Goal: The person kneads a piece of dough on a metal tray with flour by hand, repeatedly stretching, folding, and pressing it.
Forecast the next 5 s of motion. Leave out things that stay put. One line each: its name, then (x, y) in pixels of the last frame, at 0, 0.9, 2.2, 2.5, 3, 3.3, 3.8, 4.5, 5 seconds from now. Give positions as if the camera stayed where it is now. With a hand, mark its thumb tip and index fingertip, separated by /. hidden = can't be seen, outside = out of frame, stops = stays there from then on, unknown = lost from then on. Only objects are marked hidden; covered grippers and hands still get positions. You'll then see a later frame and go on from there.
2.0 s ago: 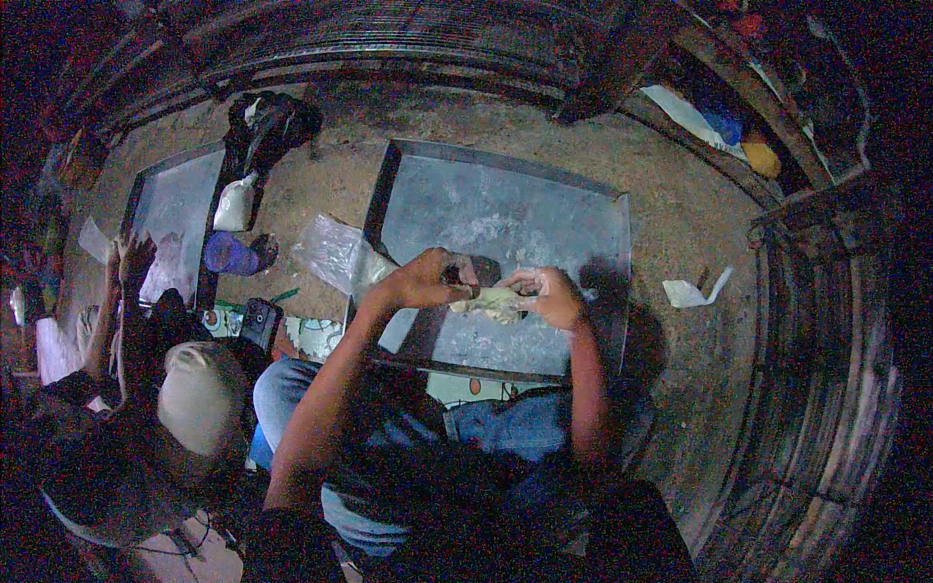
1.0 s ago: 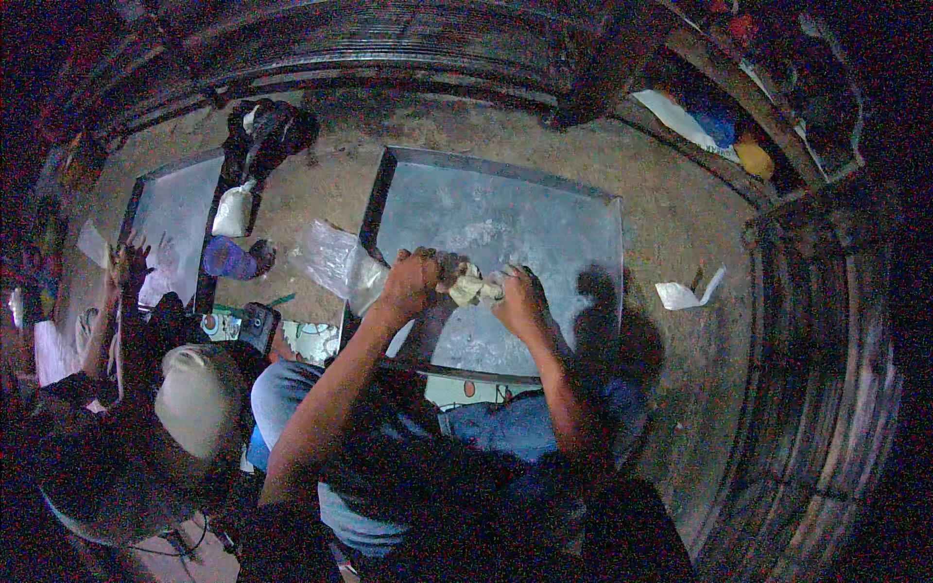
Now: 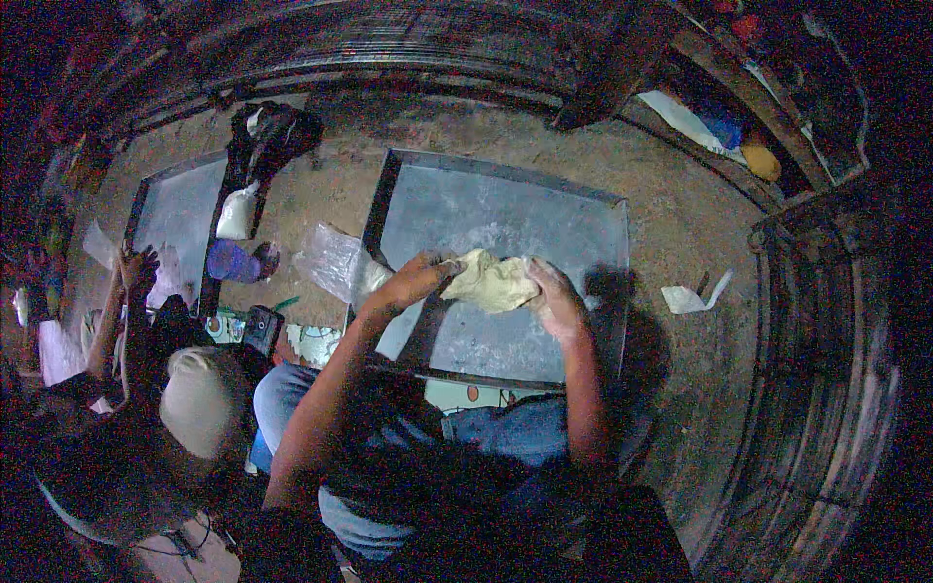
pale yellow dough: (491, 281) (492, 274) (471, 301) (475, 302) (464, 299) (463, 298) (478, 293) (472, 296) (486, 292)
left hand: (464, 265)/(460, 277) (468, 288)/(466, 264) (447, 312)/(453, 298) (456, 299)/(465, 286) (442, 313)/(445, 286) (447, 309)/(446, 282) (472, 329)/(471, 319) (472, 333)/(475, 323) (485, 302)/(490, 287)
right hand: (516, 281)/(515, 265) (508, 286)/(513, 257) (486, 317)/(481, 280) (471, 335)/(463, 301) (468, 341)/(456, 313) (488, 323)/(473, 292) (509, 309)/(491, 283) (501, 304)/(492, 283) (492, 315)/(496, 290)

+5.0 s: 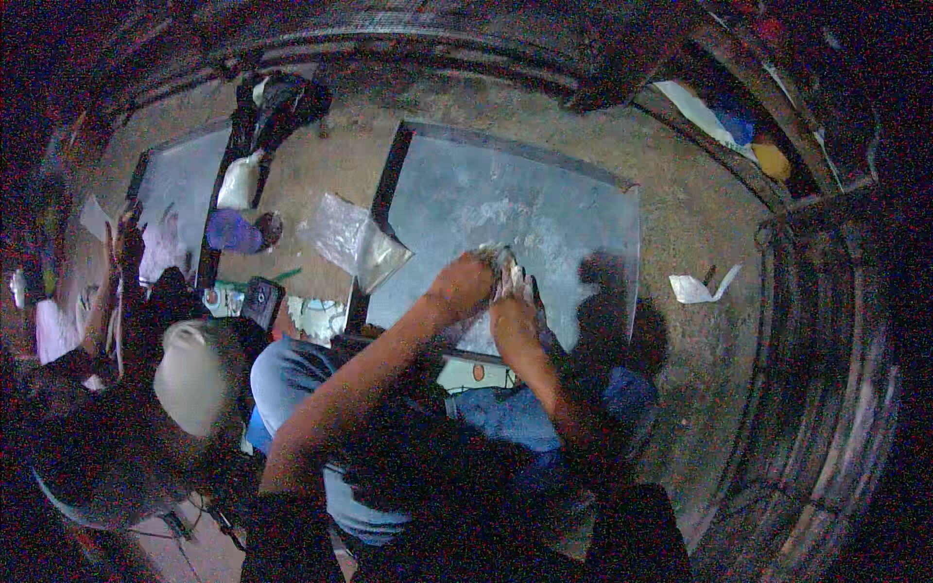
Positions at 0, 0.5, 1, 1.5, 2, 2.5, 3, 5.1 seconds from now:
left hand: (492, 282)/(497, 267) (472, 271)/(475, 262) (460, 308)/(474, 291) (464, 307)/(474, 294) (462, 275)/(457, 263) (462, 286)/(462, 275) (463, 273)/(458, 262) (482, 297)/(485, 271)
right hand: (498, 296)/(503, 271) (497, 323)/(497, 313) (491, 298)/(494, 284) (511, 274)/(513, 244) (483, 289)/(485, 252) (494, 292)/(488, 274) (501, 277)/(499, 257) (524, 250)/(530, 238)

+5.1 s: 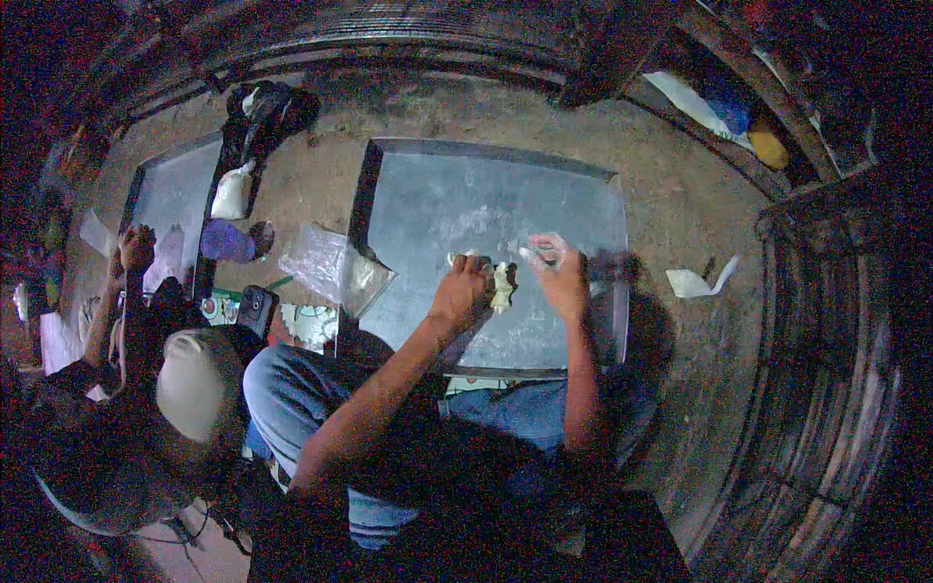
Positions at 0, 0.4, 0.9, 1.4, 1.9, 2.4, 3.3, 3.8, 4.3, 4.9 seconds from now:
pale yellow dough: (488, 283) (485, 279) (489, 276) (466, 285) (480, 287) (532, 258) (487, 259) (481, 255) (512, 272) (514, 268)
left hand: (484, 298)/(487, 271) (480, 297)/(479, 268) (481, 285)/(486, 264) (450, 249)/(454, 221) (450, 291)/(454, 281) (483, 267)/(481, 235) (476, 260)/(483, 246) (470, 258)/(473, 247) (513, 282)/(520, 264) (475, 249)/(476, 242)
right hand: (523, 252)/(530, 239) (524, 254)/(526, 251) (490, 297)/(496, 253) (456, 310)/(473, 258) (479, 298)/(482, 278) (525, 261)/(541, 233) (512, 267)/(523, 249) (506, 263)/(513, 249) (533, 243)/(536, 243) (507, 267)/(510, 252)

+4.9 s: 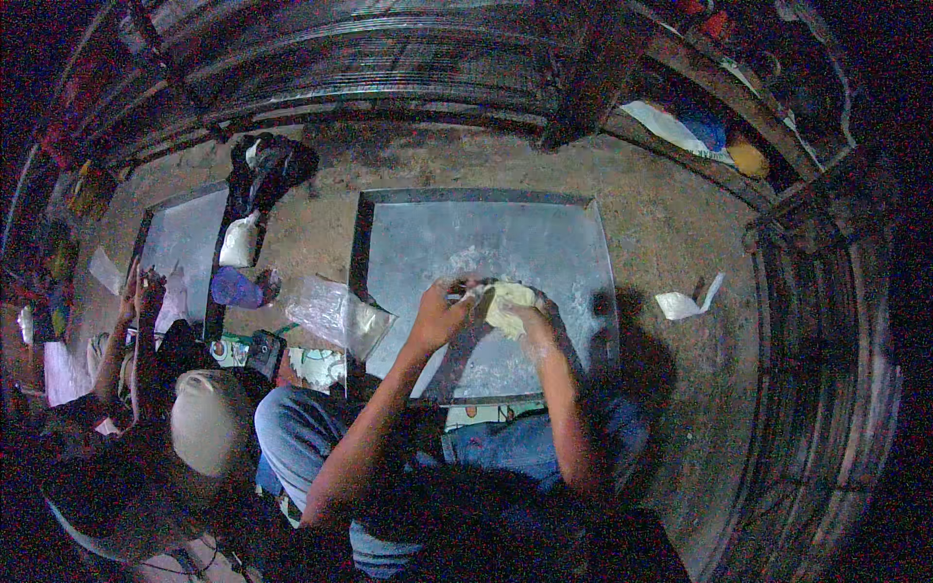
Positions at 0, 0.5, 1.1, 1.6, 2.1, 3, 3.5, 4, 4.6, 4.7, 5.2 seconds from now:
pale yellow dough: (510, 308) (494, 306) (491, 316) (492, 309) (506, 327) (489, 309) (496, 322) (511, 309) (480, 314) (489, 316) (496, 330)
left hand: (473, 291)/(474, 285) (478, 309)/(485, 295) (483, 311)/(488, 300) (479, 315)/(488, 295) (494, 324)/(475, 270) (483, 338)/(483, 310) (487, 333)/(483, 317) (487, 329)/(493, 274) (484, 333)/(480, 314) (488, 330)/(482, 309) (489, 363)/(493, 329)
right hand: (504, 307)/(505, 293) (502, 307)/(500, 290) (495, 317)/(510, 274) (512, 285)/(509, 288) (509, 296)/(524, 303) (524, 308)/(541, 254) (509, 335)/(514, 318) (530, 324)/(528, 298) (523, 329)/(531, 260) (518, 337)/(516, 275) (518, 330)/(515, 313)

